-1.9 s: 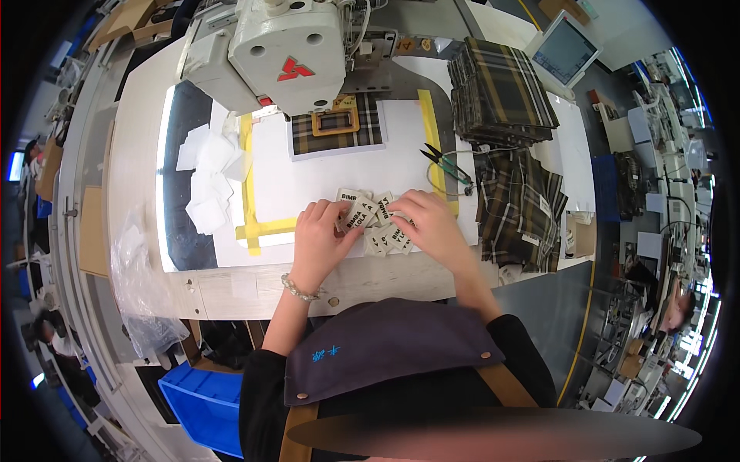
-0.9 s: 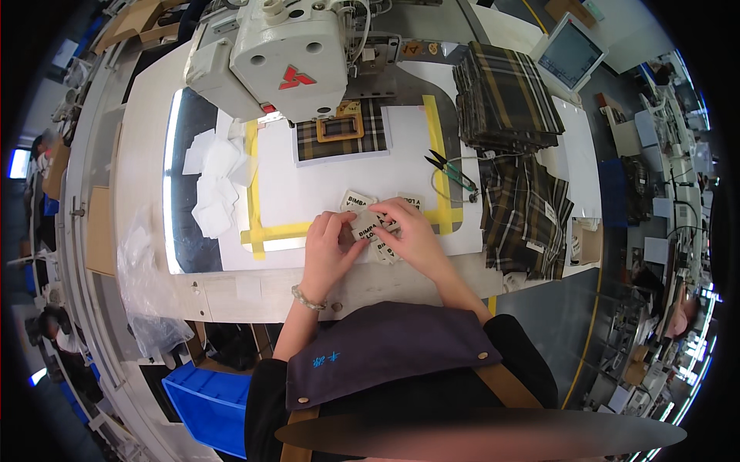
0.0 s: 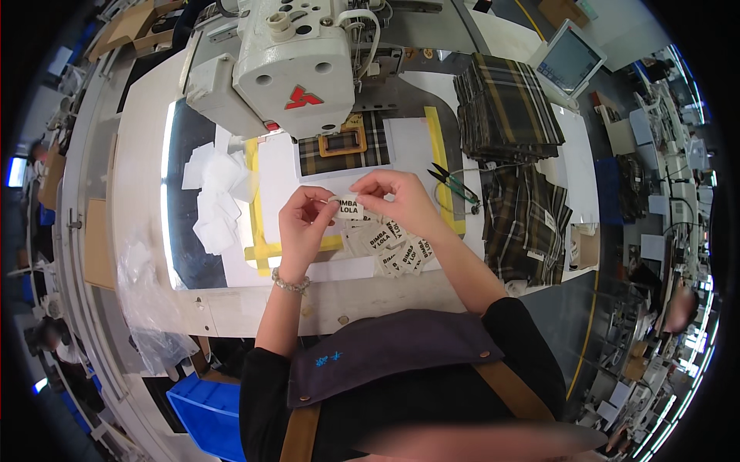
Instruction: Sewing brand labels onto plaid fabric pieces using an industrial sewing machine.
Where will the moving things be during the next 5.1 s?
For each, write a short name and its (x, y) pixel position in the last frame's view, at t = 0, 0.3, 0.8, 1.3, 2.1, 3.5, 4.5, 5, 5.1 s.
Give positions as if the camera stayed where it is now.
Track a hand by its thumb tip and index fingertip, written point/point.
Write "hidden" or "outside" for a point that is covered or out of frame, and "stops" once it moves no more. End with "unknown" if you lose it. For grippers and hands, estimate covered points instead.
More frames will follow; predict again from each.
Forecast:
cream BIMBA Y LOLA label: (348, 207) (343, 153) (341, 142) (340, 148) (343, 146) (334, 148) stops
plaid fabric piece: (343, 147) (343, 147) (343, 147) (343, 147) (343, 147) (330, 153) stops
left hand: (336, 205)/(330, 198) (336, 178)/(333, 163) (341, 172)/(345, 153) (342, 181)/(344, 159) (351, 187)/(345, 152) (329, 172)/(311, 145) stops
right hand: (360, 202)/(354, 189) (348, 143)/(349, 140) (347, 134)/(350, 130) (345, 139)/(349, 135) (360, 157)/(356, 147) (351, 169)/(336, 151) stops

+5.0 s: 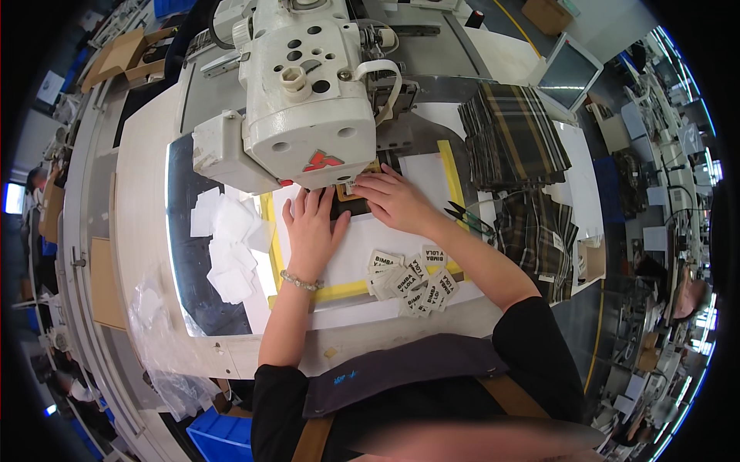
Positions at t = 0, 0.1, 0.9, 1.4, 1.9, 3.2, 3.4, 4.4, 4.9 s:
plaid fabric piece: (346, 195) (343, 196) (345, 188) (343, 188) (330, 196) (340, 202) stops
left hand: (344, 215)/(329, 186) (343, 215)/(328, 186) (336, 204)/(321, 179) (331, 203)/(317, 187) (314, 215)/(303, 185) (325, 212)/(340, 195) (325, 210)/(340, 193) (330, 206)/(339, 197) (331, 205)/(340, 195)
right hand: (368, 204)/(354, 191) (368, 204)/(353, 191) (364, 189)/(352, 182) (366, 196)/(353, 185) (359, 214)/(347, 204) (363, 212)/(354, 202) stops

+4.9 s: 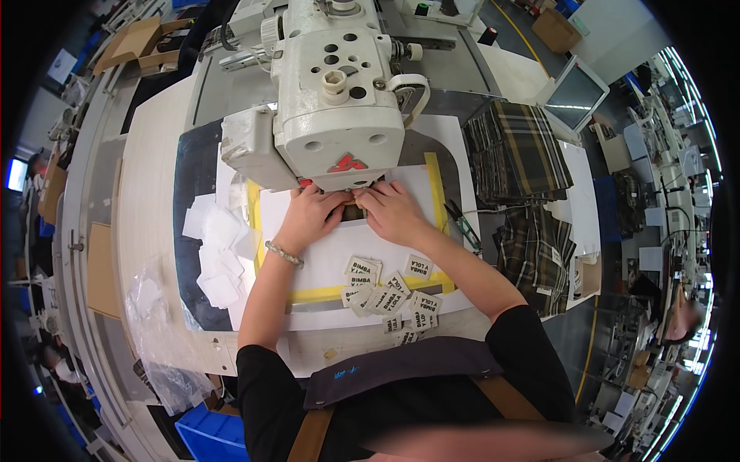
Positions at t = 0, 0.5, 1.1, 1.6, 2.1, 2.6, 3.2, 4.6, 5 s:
cream BIMBA Y LOLA label: (364, 191) (364, 191) (364, 191) (364, 191) (364, 191) (364, 191) (364, 191) (386, 212) (394, 256)
plaid fabric piece: (351, 207) (349, 207) (347, 204) (349, 192) (349, 193) (358, 190) (358, 190) (384, 194) (372, 239)
left hand: (338, 208)/(348, 199) (336, 208)/(344, 197) (333, 208)/(344, 198) (328, 199)/(333, 190) (330, 196)/(332, 188) (328, 210)/(312, 188) (325, 221)/(326, 222) (343, 225)/(352, 219) (349, 273)/(358, 268)
right hand: (370, 213)/(361, 203) (366, 215)/(358, 202) (364, 217)/(355, 205) (367, 214)/(368, 212) (371, 207)/(376, 207) (389, 211)/(391, 212) (400, 209)/(401, 211) (419, 234)/(412, 225) (443, 255)/(444, 242)

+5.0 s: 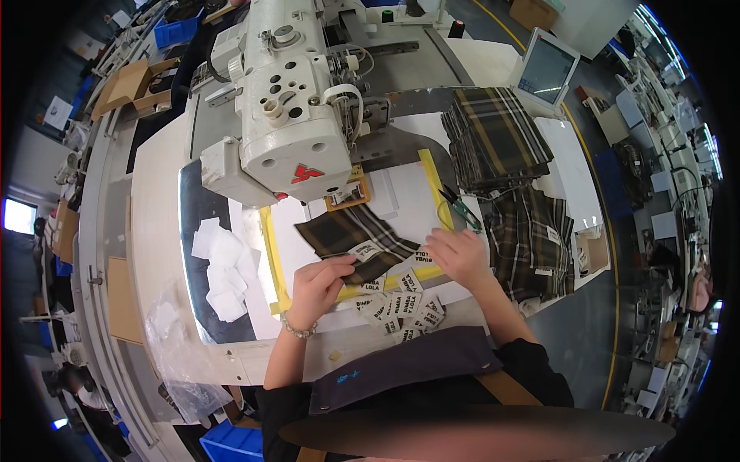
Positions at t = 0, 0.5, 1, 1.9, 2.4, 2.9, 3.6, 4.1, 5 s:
cream BIMBA Y LOLA label: (365, 251) (345, 283) (341, 282) (337, 294) (345, 295) (353, 295) (348, 290) (354, 290) (356, 288)
plaid fabric piece: (356, 240) (329, 279) (325, 279) (319, 292) (286, 257) (338, 265) (346, 267) (342, 265) (348, 262)
green thread snips: (460, 207) (459, 202) (402, 187) (351, 238) (398, 209) (419, 222) stops
left hand: (341, 276)/(348, 270) (349, 314)/(356, 310) (347, 314)/(353, 307) (345, 328)/(349, 321) (265, 309)/(259, 309) (368, 371)/(323, 346) (313, 306)/(305, 290) (311, 315)/(308, 309) (315, 316)/(316, 314)
right hand: (433, 249)/(432, 236) (464, 214)/(466, 201) (414, 194)/(409, 181) (366, 233)/(346, 230) (404, 214)/(392, 196) (372, 245)/(351, 271) (378, 253)/(363, 267) (390, 242)/(363, 258) (403, 234)/(370, 251)

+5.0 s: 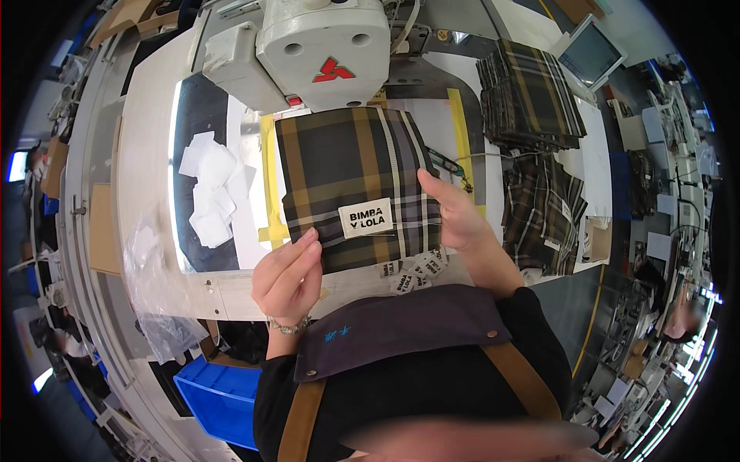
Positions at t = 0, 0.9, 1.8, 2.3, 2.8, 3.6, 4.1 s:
cream BIMBA Y LOLA label: (365, 218) (365, 216) (553, 233) stops
plaid fabric piece: (357, 188) (359, 183) (547, 216) stops
pile of cream brand labels: (414, 271) (414, 271) (414, 271) (414, 271) (403, 251) (400, 229) (386, 223)
left hand: (311, 246)/(315, 243) (312, 237)/(317, 232) (327, 251)/(339, 247) (365, 275)/(351, 245) (406, 300)/(385, 259) (379, 248)/(397, 227) (341, 230)/(327, 189)
right hand: (426, 167)/(385, 179) (422, 169)/(382, 177) (584, 226)/(598, 208) (523, 254)/(522, 244) (423, 287)/(426, 262) (407, 253)/(404, 241) (418, 263)/(419, 250)

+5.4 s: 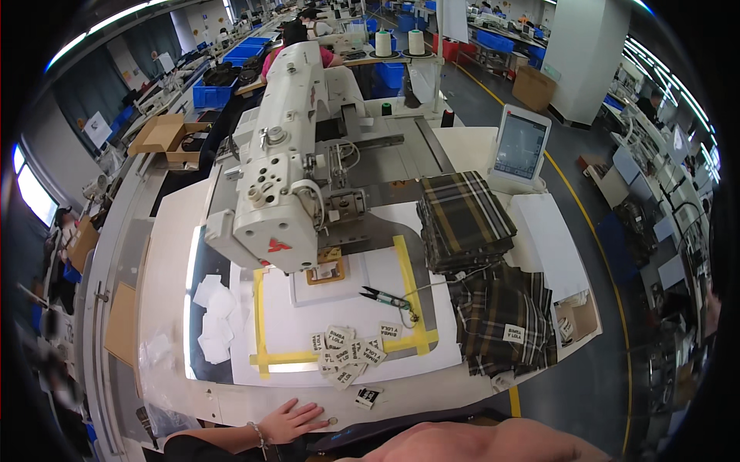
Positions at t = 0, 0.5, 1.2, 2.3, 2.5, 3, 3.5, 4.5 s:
green thread snips: (386, 298) (386, 298) (386, 298) (386, 298) (386, 298) (386, 295) (406, 294) (432, 287)
label with black reverse side: (367, 397) (367, 397) (367, 397) (367, 397) (367, 397) (374, 387) (361, 349) (362, 329)
left hand: (301, 431)/(326, 422) (295, 432)/(316, 429) (290, 436)/(312, 428) (320, 429)/(342, 424) (323, 432)/(343, 423) (376, 407)/(390, 394) (361, 370)/(367, 363) (243, 321)/(247, 313)

